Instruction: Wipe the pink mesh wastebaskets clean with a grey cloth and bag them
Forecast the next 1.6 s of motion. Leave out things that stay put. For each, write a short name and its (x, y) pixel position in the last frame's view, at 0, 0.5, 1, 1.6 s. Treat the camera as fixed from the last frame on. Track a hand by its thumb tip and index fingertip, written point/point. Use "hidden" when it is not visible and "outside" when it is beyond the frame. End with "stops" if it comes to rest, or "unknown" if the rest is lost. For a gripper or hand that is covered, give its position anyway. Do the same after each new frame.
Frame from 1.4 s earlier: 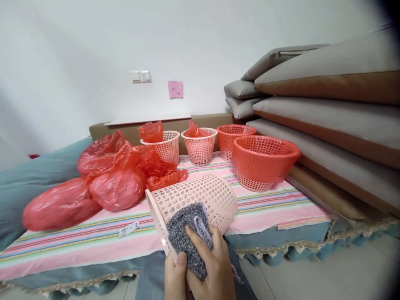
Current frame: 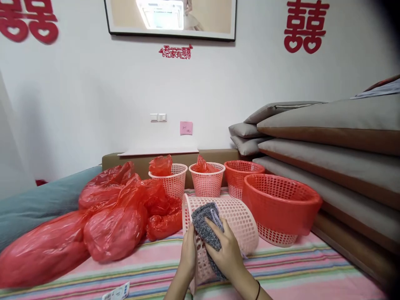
pink mesh wastebasket: (219, 232) (216, 223) (218, 221) (210, 224)
grey cleaning cloth: (209, 233) (251, 225) (214, 232) (223, 230)
left hand: (195, 218)/(203, 216) (201, 216)/(212, 224) (204, 222)/(211, 227) (197, 223)/(208, 229)
right hand: (210, 239)/(205, 217) (246, 217)/(250, 210) (209, 239)/(209, 220) (220, 232)/(220, 217)

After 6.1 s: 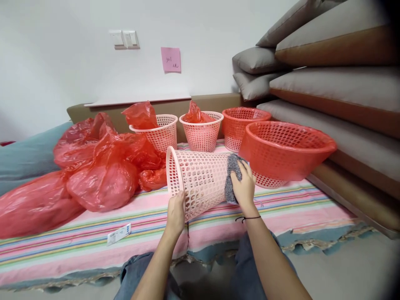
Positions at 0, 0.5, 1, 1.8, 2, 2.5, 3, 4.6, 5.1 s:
grey cleaning cloth: (234, 177) (215, 180) (197, 182) (206, 186) (237, 180) (202, 188) (231, 182) (216, 181) (237, 179)
right hand: (233, 170)/(235, 160) (215, 180)/(213, 166) (195, 191)/(192, 173) (207, 189)/(203, 172) (237, 171)/(240, 162) (200, 192)/(197, 176) (231, 175)/(234, 165) (215, 180)/(214, 166) (239, 171)/(243, 163)

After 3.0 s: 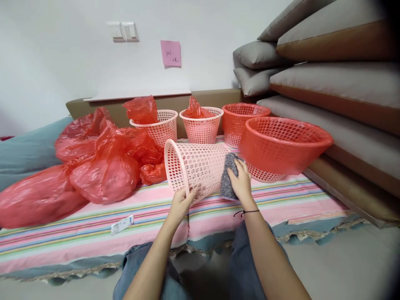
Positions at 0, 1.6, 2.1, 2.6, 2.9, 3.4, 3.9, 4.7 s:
grey cleaning cloth: (230, 176) (216, 174) (236, 173) (234, 173) (201, 178) (234, 174) (209, 177) (198, 180)
left hand: (198, 188)/(200, 191) (186, 176)/(194, 188) (194, 195)/(199, 183) (192, 192)/(194, 198) (189, 189)/(197, 196) (192, 184)/(192, 197) (186, 180)/(198, 187) (197, 186)/(198, 187)
right hand: (230, 168)/(233, 159) (214, 173)/(214, 159) (238, 165)/(242, 157) (234, 166)/(238, 157) (198, 183)/(197, 166) (233, 167)/(236, 157) (208, 178)/(207, 163) (197, 192)/(193, 175)

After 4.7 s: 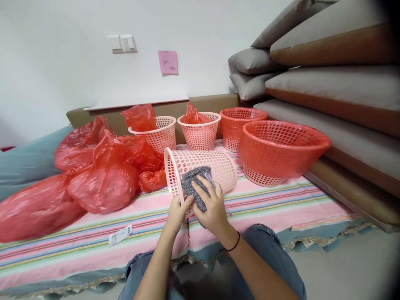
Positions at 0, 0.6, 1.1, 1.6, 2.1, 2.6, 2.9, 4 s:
grey cleaning cloth: (196, 187) (198, 194) (200, 197) (209, 191) (210, 186) (207, 177) (206, 176) (195, 191)
left hand: (195, 194)/(196, 195) (194, 193)/(191, 200) (192, 193)/(192, 197) (194, 195)/(197, 190) (195, 196)/(197, 189) (197, 194)/(197, 188) (196, 194)/(197, 186) (185, 194)/(189, 206)
right hand: (196, 200)/(191, 183) (202, 195)/(202, 177) (203, 190)/(205, 180) (213, 179)/(215, 172) (215, 173)/(224, 165) (208, 183)/(204, 172) (202, 187)/(204, 169) (195, 198)/(192, 179)

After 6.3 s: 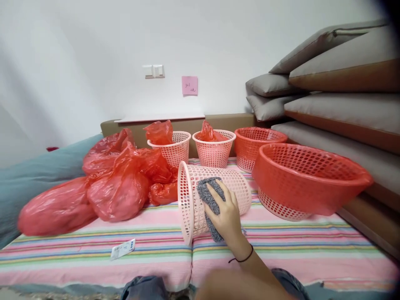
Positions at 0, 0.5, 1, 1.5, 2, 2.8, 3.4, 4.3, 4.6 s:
grey cleaning cloth: (212, 203) (211, 204) (231, 196) (204, 207) (224, 200) (209, 203) (249, 201) (227, 205) (227, 207)
right hand: (208, 202)/(207, 186) (207, 202)/(206, 185) (227, 188)/(229, 175) (199, 206)/(196, 187) (220, 196)/(220, 180) (207, 201)/(205, 184) (249, 189)/(254, 181) (224, 200)/(222, 184) (226, 202)/(223, 185)

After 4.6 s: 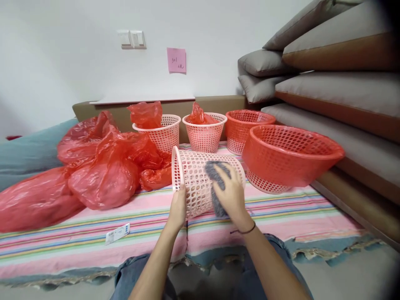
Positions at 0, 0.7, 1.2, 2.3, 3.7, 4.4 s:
pink mesh wastebasket: (206, 182) (205, 181) (205, 181) (204, 179) (201, 179) (211, 190)
grey cleaning cloth: (218, 186) (211, 182) (207, 187) (233, 182) (220, 183) (203, 187)
left hand: (184, 182)/(200, 188) (185, 181)/(196, 189) (183, 182)/(199, 187) (182, 183)/(197, 188) (180, 182)/(194, 183) (197, 205)/(194, 219)
right hand: (217, 181)/(214, 166) (209, 178)/(208, 163) (204, 185)/(200, 169) (232, 172)/(235, 161) (215, 178)/(217, 165) (201, 181)/(199, 164)

